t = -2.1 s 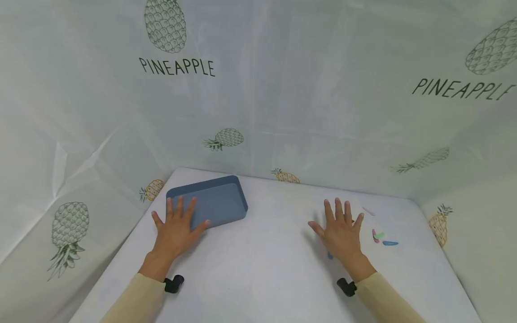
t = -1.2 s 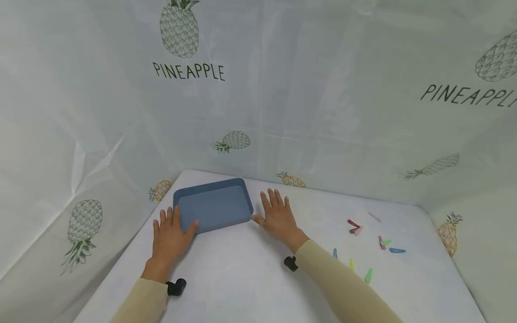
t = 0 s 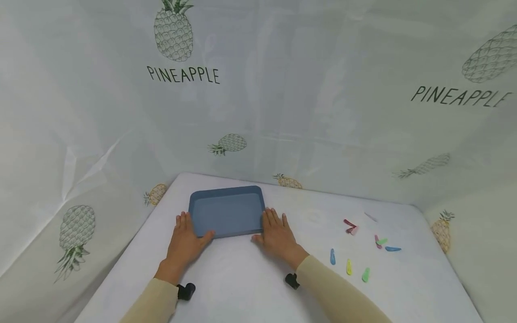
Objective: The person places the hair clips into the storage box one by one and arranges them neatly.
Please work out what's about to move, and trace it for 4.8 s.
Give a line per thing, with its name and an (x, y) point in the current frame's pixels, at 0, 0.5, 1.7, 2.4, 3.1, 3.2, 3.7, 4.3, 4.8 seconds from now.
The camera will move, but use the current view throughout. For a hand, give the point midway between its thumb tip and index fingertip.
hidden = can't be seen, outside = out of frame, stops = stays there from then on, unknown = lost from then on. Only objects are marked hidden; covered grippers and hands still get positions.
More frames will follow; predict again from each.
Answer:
blue rectangular tray: (227, 212) (256, 222) (268, 238) stops
left hand: (198, 226) (226, 232) (234, 243) stops
right hand: (259, 227) (288, 246) (304, 269) (304, 269) unknown

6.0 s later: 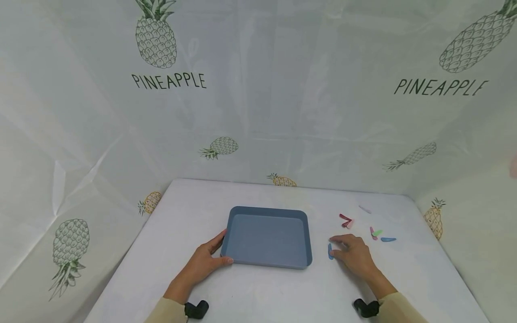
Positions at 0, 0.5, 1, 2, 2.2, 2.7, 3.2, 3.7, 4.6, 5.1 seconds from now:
blue hair clip: (330, 251) (330, 251) (331, 249) (316, 225) (304, 221) (276, 213) (251, 221) (246, 226) (244, 228) (243, 229)
right hand: (335, 250) (334, 251) (336, 249) (321, 223) (309, 219) (279, 211) (253, 219) (249, 223) (247, 226) (245, 228)

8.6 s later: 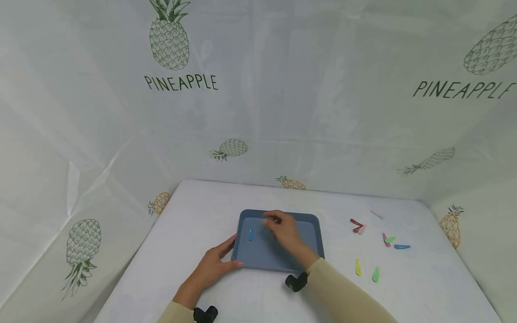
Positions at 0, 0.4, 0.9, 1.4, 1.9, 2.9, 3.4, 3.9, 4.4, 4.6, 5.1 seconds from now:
yellow hair clip: (358, 267) (358, 267) (358, 267) (358, 267) (358, 267) (360, 259) (361, 249) (351, 236) (331, 227) (322, 223) (300, 219)
right hand: (265, 221) (301, 222) (352, 235) (364, 258) (362, 265) (364, 260) (367, 247) (356, 234) (336, 223) (326, 219) (303, 217)

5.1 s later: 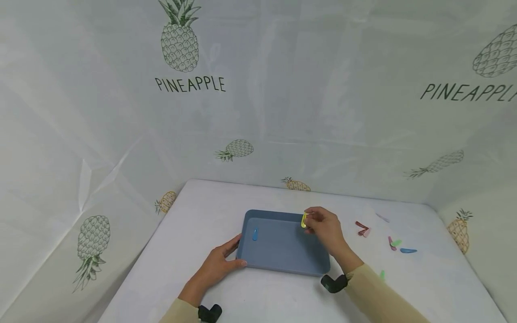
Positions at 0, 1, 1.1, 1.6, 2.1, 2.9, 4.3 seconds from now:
yellow hair clip: (305, 221) (275, 220) (272, 222) (266, 229) (262, 232) stops
right hand: (308, 219) (277, 220) (275, 222) (268, 228) (266, 230) (261, 234) (261, 232)

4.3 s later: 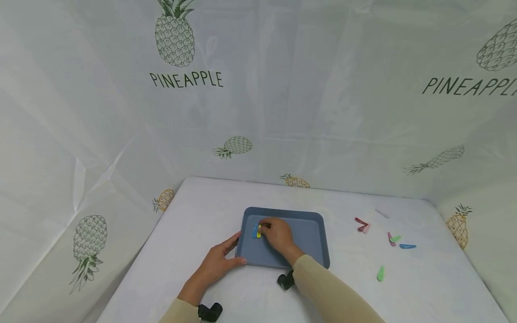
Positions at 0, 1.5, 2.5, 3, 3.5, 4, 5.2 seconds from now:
green hair clip: (380, 274) (380, 274) (380, 274) (380, 274) (380, 274) (381, 269) (371, 262)
right hand: (261, 229) (295, 220) (390, 250) (396, 268) (390, 272) (389, 271) (378, 264)

